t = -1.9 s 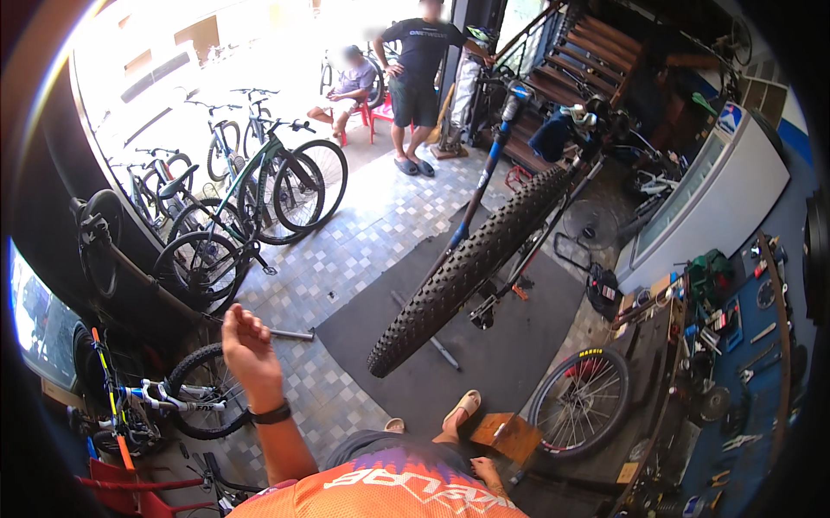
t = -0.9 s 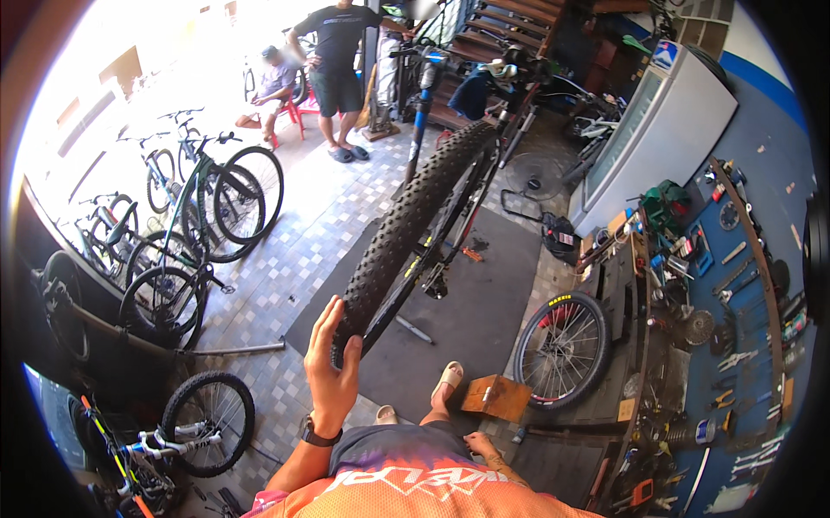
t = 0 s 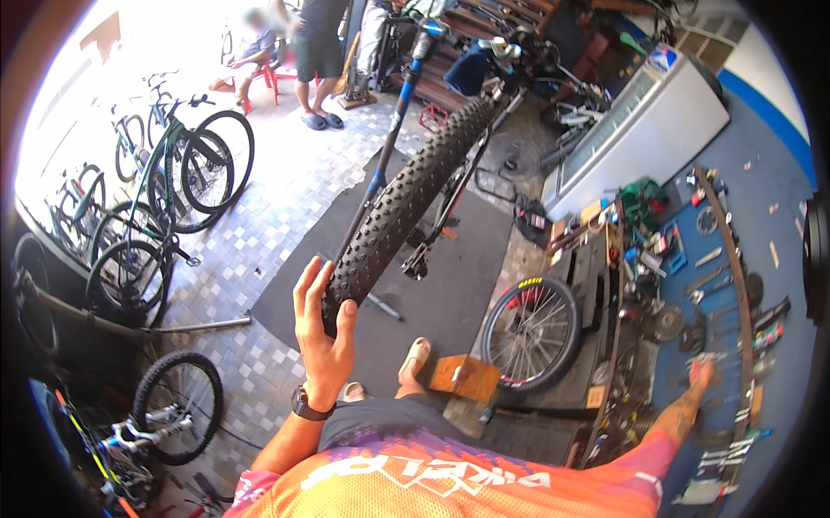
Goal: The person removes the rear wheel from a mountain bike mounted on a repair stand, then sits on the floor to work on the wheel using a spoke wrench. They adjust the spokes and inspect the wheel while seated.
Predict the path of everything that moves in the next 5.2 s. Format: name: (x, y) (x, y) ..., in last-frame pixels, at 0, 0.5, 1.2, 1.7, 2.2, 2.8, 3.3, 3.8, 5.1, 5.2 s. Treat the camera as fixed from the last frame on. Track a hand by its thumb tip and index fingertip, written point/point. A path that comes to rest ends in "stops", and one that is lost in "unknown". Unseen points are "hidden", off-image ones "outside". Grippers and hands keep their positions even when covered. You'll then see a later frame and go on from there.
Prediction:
mountain bike rear wheel with knobby black tire: (409, 218) (409, 213) (396, 216) (396, 216) (406, 206) (417, 204) (420, 196) (439, 181) stops
left hand: (350, 302)/(330, 265) (351, 299)/(318, 258) (259, 154)/(374, 104) (419, 32)/(420, 67) (461, 41)/(446, 67) (483, 49)/(465, 61) (490, 58)/(465, 65) (496, 51)/(471, 62) (514, 143)/(509, 124) (516, 140)/(506, 127)
right hand: (711, 354)/(702, 359) (697, 334)/(692, 337) (565, 33)/(460, 35) (483, 51)/(449, 66) (477, 59)/(445, 68) (506, 51)/(473, 47) unknown

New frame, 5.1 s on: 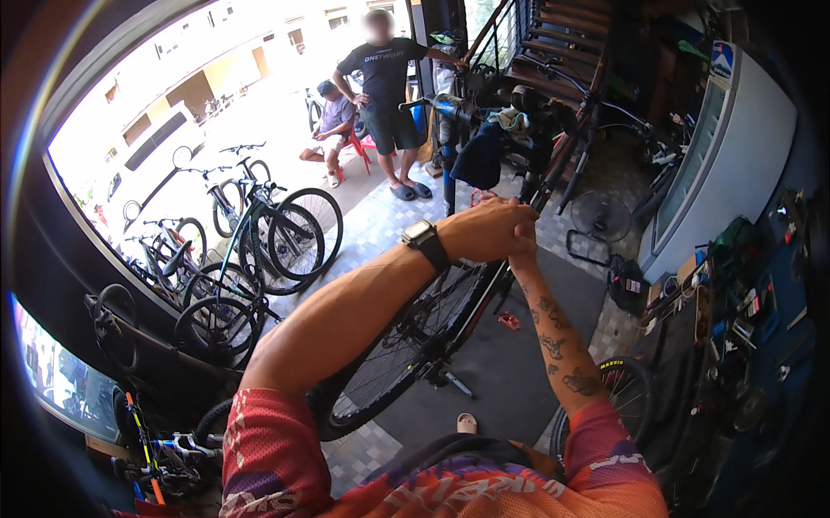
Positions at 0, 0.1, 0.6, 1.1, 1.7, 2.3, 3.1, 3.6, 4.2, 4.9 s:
left hand: (528, 249)/(529, 220) (528, 246)/(525, 225) (521, 199)/(519, 161) (543, 153)/(514, 88) (527, 226)/(522, 185) (522, 250)/(514, 230) (544, 238)/(538, 222) (547, 239)/(544, 225) (547, 239)/(540, 226) (566, 233)/(561, 221)
right hand: (508, 205)/(493, 197) (498, 211)/(486, 208) (497, 205)/(491, 199) (531, 79)/(539, 80) (551, 90)/(541, 74) (550, 89)/(539, 76) (546, 90)/(536, 81) (549, 90)/(537, 79) (543, 92)/(533, 81) (557, 89)/(545, 80)

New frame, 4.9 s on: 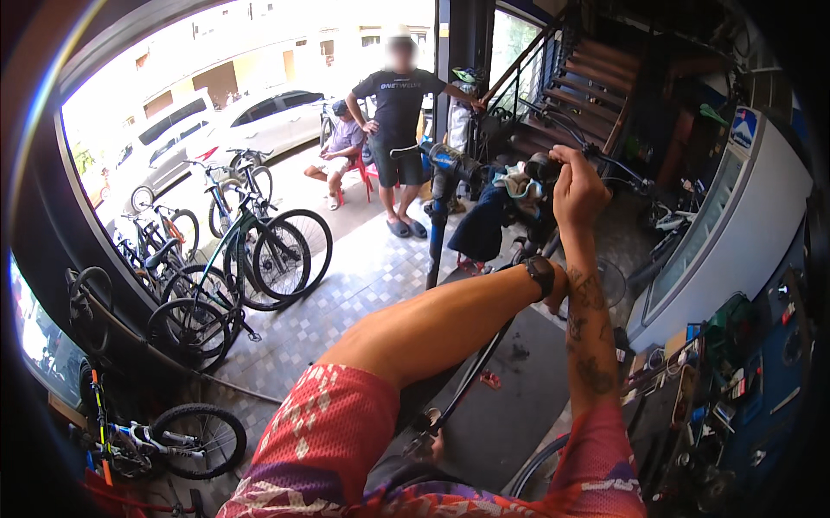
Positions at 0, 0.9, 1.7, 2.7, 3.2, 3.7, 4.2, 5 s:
left hand: (552, 314)/(550, 298) (494, 336)/(485, 311) (494, 332)/(483, 310) (502, 329)/(497, 309) (490, 332)/(479, 317) (498, 327)/(481, 314) (502, 323)/(487, 309) (466, 296)/(472, 240)
right hand: (570, 159)/(558, 146) (562, 159)/(550, 147) (544, 163)/(540, 155) (545, 158)/(540, 151) (543, 162)/(539, 152) (545, 162)/(539, 150) (547, 160)/(540, 152) (557, 155)/(545, 142)

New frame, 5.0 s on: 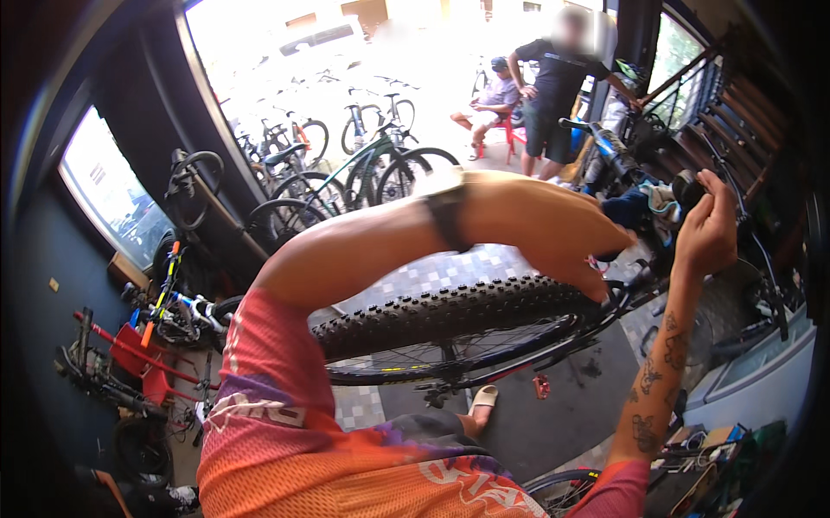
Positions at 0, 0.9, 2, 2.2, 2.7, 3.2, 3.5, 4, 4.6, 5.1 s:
left hand: (594, 293)/(616, 239) (234, 84)/(214, 51) (244, 73)/(227, 36) (248, 73)/(231, 35) (246, 91)/(231, 57) (239, 102)/(223, 68) (245, 81)/(231, 44) (396, 85)/(421, 45) (426, 99)/(449, 77) (314, 299)/(336, 242)

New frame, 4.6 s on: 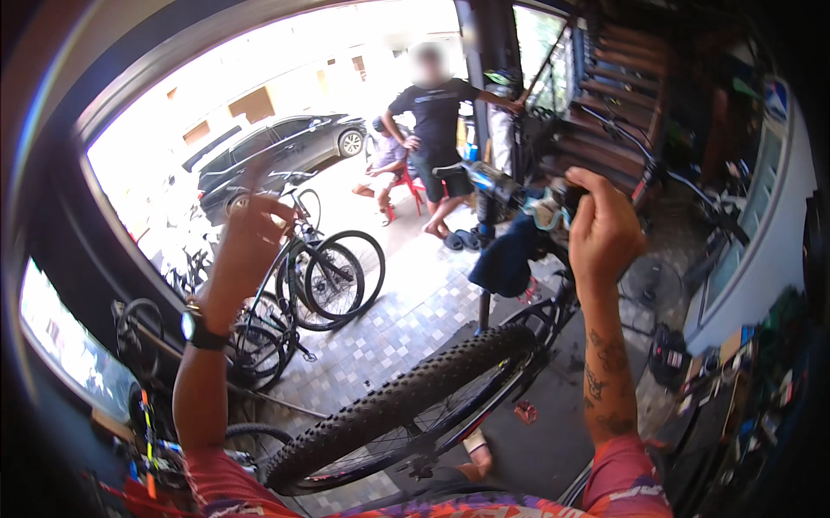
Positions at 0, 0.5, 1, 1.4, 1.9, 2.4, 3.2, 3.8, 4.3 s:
left hand: (284, 229)/(295, 200) (262, 437)/(265, 377) (281, 479)/(286, 469) (265, 471)/(273, 459) (260, 471)/(269, 443) (246, 468)/(263, 456) (245, 470)/(261, 460) (298, 472)/(272, 442) (321, 485)/(278, 436)
right hand: (590, 191)/(577, 173) (588, 189)/(576, 174) (593, 186)/(580, 169) (594, 187)/(579, 168) (597, 184)/(580, 165) (595, 181)/(580, 166) (600, 182)/(580, 163) (594, 179)/(578, 166) (615, 283)/(627, 271)

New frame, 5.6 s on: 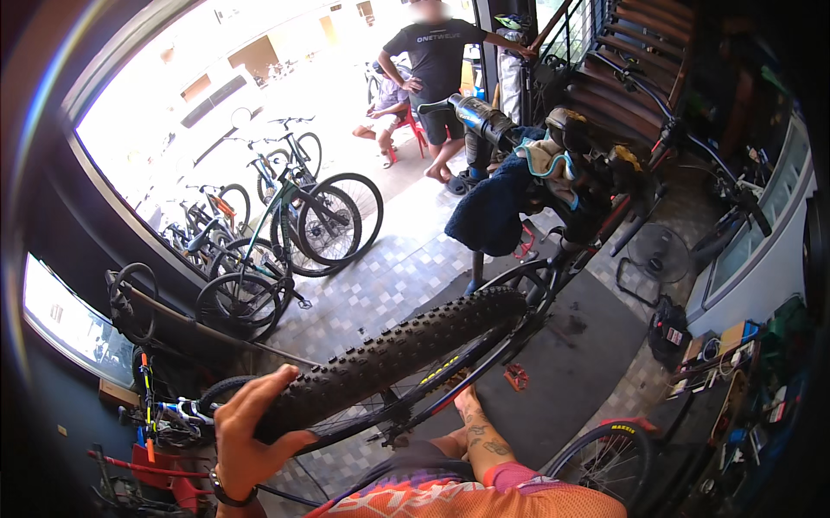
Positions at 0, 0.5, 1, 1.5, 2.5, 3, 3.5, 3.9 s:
mountain bike rear wheel with knobby black tire: (383, 369) (380, 369) (377, 367) (399, 351) (406, 345) (391, 351) (375, 367) (375, 367)
left hand: (318, 437)/(281, 369) (240, 435)/(243, 432) (215, 415)/(219, 401) (273, 449)/(271, 436) (307, 453)/(306, 447) (297, 459)/(294, 453) (395, 505)/(403, 481) (550, 487)/(557, 460)
right hand: (470, 370)/(459, 369) (546, 436)/(544, 441) (495, 496)/(494, 501) (518, 467)/(518, 467) (491, 494)/(489, 496) (489, 497)/(488, 500) (506, 502)/(502, 503) (545, 491)/(541, 491)

